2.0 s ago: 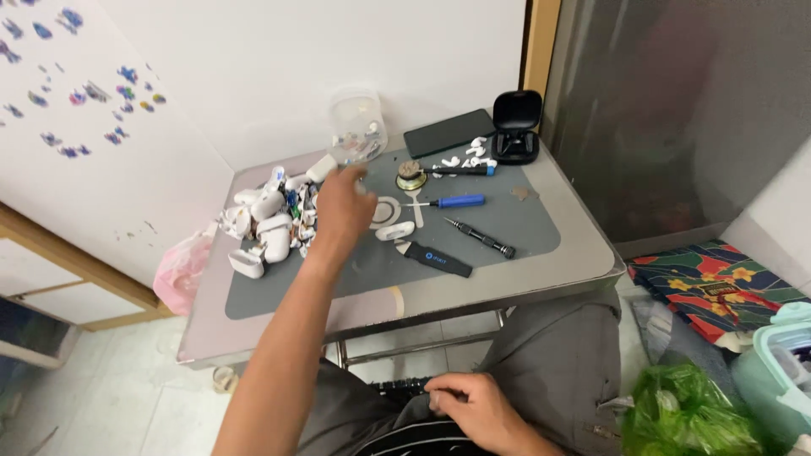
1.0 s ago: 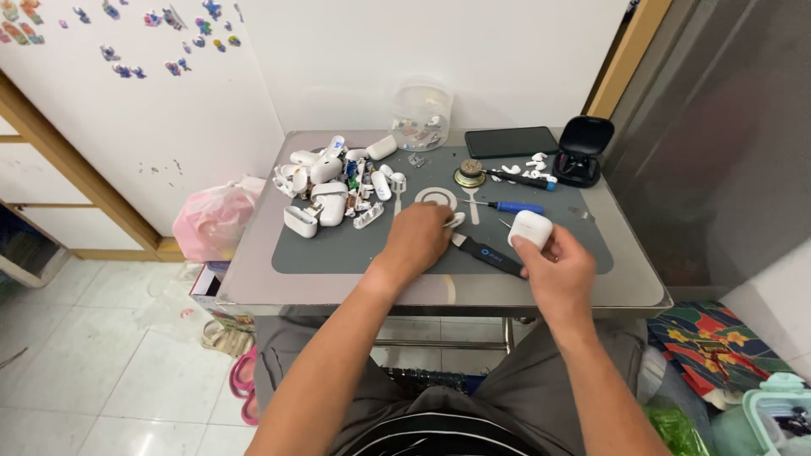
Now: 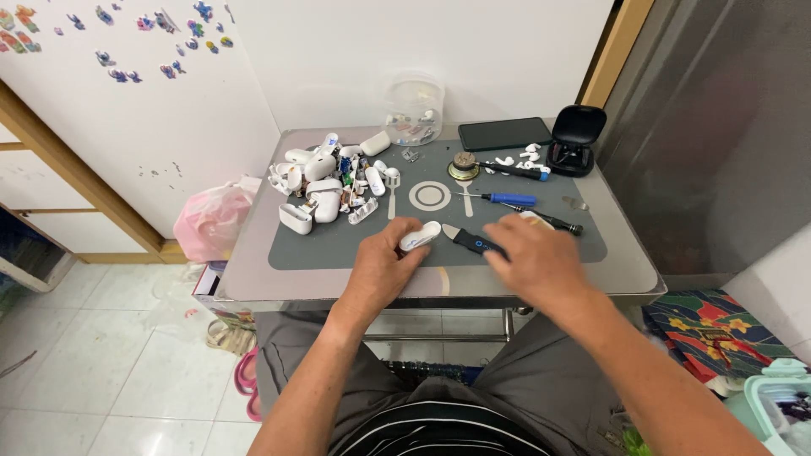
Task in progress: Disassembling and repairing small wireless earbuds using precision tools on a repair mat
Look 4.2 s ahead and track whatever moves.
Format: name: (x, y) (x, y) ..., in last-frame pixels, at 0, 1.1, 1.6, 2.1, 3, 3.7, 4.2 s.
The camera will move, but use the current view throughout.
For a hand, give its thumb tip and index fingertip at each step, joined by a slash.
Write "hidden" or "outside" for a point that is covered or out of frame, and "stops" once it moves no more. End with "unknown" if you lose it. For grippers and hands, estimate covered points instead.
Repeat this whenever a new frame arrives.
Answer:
white earbud case lid: (421, 236) (432, 206) (423, 221) (396, 219) (396, 217) (394, 218) (404, 223)
black flat pry tool: (474, 242) (451, 203) (452, 208) (435, 232) (409, 237) (412, 239) (419, 231)
left hand: (424, 255)/(421, 230) (428, 225)/(431, 205) (425, 231)/(429, 200) (387, 203)/(400, 193) (384, 209)/(394, 193) (389, 209)/(391, 190) (400, 214)/(399, 196)
right hand: (489, 255)/(485, 233) (433, 214)/(443, 203) (436, 228)/(443, 211) (422, 234)/(428, 232) (408, 247)/(409, 263) (411, 248)/(412, 270) (416, 238)/(415, 260)

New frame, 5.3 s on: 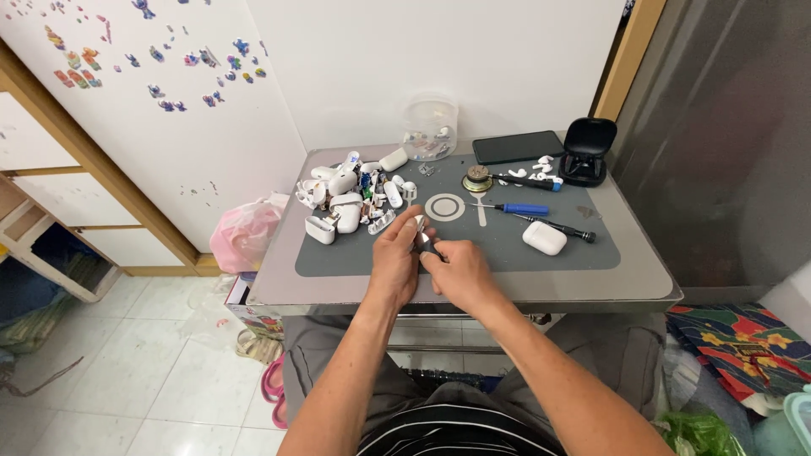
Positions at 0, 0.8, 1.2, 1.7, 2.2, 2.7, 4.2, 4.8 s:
white earbud case lid: (419, 231) (415, 229) (425, 238) (430, 234) (432, 245) (435, 237) (415, 238) (528, 205)
black flat pry tool: (430, 247) (437, 255) (443, 249) (446, 248) (446, 253) (447, 250) (431, 261) (442, 248)
left hand: (415, 223)/(418, 208) (426, 222)/(429, 212) (417, 215)/(420, 202) (421, 217)/(429, 193) (434, 220)/(439, 202) (433, 216)/(429, 205) (406, 204)/(423, 211) (436, 215)/(440, 217)
right hand: (424, 258)/(432, 282) (435, 259)/(442, 271) (442, 251)/(454, 270) (446, 257)/(454, 285) (442, 262)/(459, 278) (446, 257)/(457, 273) (431, 264)/(436, 287) (443, 262)/(449, 274)

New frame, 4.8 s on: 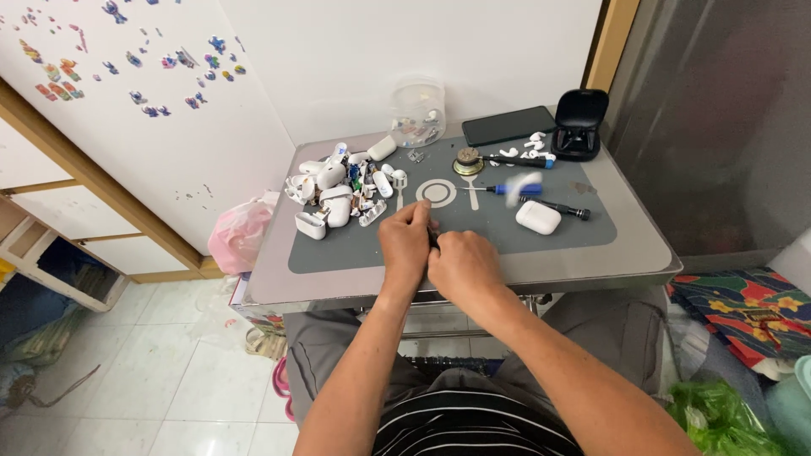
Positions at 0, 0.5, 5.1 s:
black flat pry tool: (433, 238) (462, 213) hidden
right hand: (435, 252)/(443, 263) (461, 217)/(464, 238) (588, 352)/(588, 340)

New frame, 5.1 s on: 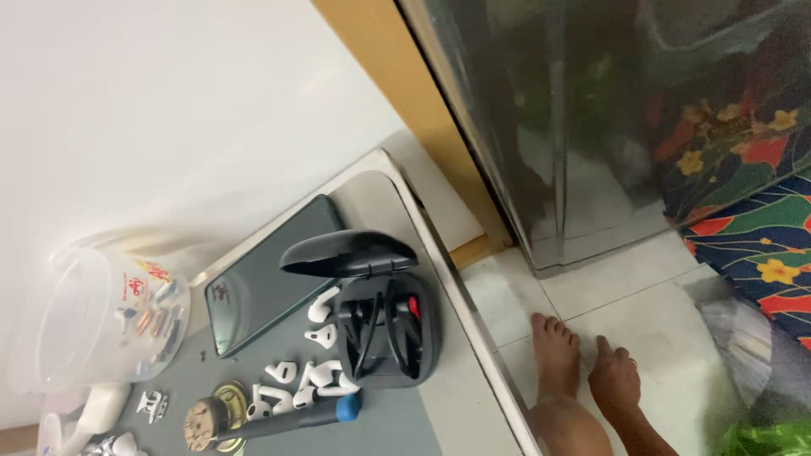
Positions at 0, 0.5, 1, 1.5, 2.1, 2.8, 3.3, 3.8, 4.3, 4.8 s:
black earbud charging case: (378, 314) (378, 314) (378, 314) (378, 314) (365, 307) (368, 360) (349, 387) stops
right hand: (607, 365)/(601, 345) (546, 333)/(547, 325) outside outside (324, 257)/(336, 199) (422, 405)/(357, 295) unknown

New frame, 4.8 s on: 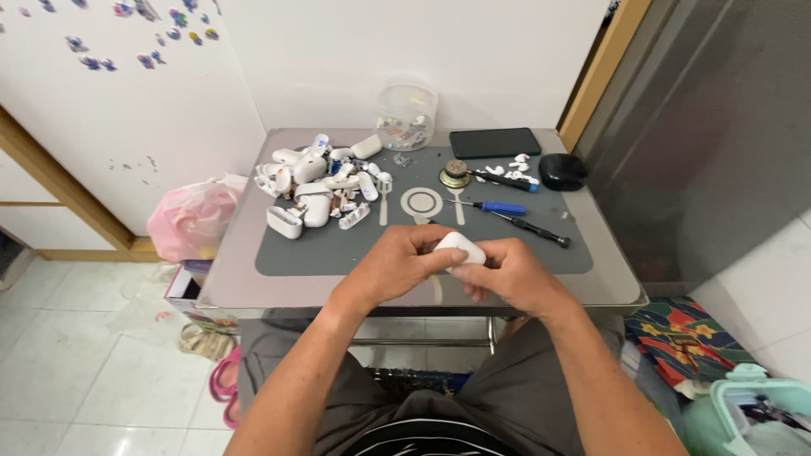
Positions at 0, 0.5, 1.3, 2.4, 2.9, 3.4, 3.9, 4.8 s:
white earbud charging case: (459, 251) (416, 259) (414, 244) (400, 237) (394, 251) (387, 240) (393, 240) (407, 238)
blue-handled screwdriver: (497, 206) (497, 206) (497, 206) (485, 192) (417, 244) (445, 237) (416, 265) (430, 254)
left hand: (462, 255)/(463, 244) (419, 239)/(431, 251) (433, 258)/(399, 211) (392, 221)/(403, 240) (377, 217)/(392, 236) (366, 212)/(385, 223) (369, 209)/(385, 223) (397, 219)/(405, 221)
right hand: (456, 272)/(461, 276) (416, 265)/(419, 268) (419, 252)/(428, 231) (495, 202)/(488, 190) (389, 251)/(404, 222) (427, 239)/(428, 235) (425, 273)/(412, 265) (427, 259)/(422, 249)

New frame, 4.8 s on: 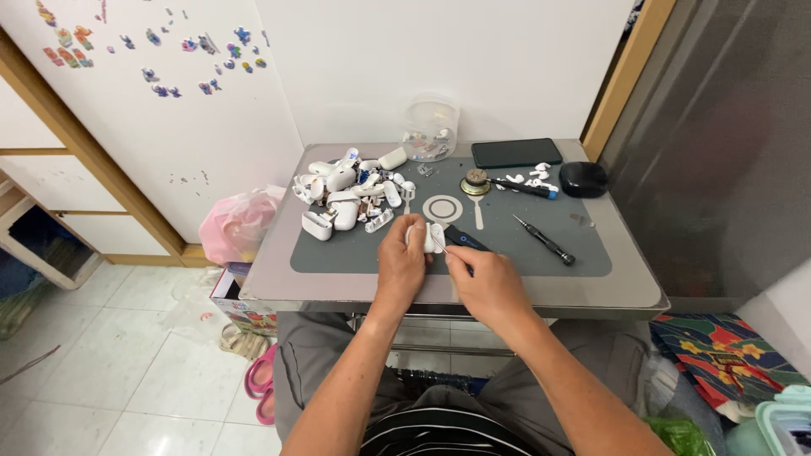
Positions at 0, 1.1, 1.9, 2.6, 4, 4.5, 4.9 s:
white earbud charging case: (430, 238) (394, 243) (383, 247) (374, 250) stops
white charging case inner assembly: hidden (436, 209) (443, 208) (493, 224) (429, 234) stops
blue-handled screwdriver: (451, 255) (476, 231) (497, 214) hidden (503, 226) (490, 262) (483, 269)
left hand: (421, 222)/(429, 225) (387, 223)/(396, 222) (433, 213)/(438, 194) (486, 245)/(494, 199) (423, 234)/(422, 217) stops
right hand: (448, 259)/(444, 251) (480, 247)/(476, 240) (508, 247)/(495, 218) (486, 231)/(483, 220) (508, 241)/(505, 219) (465, 262)/(471, 241) (463, 262)/(462, 249)

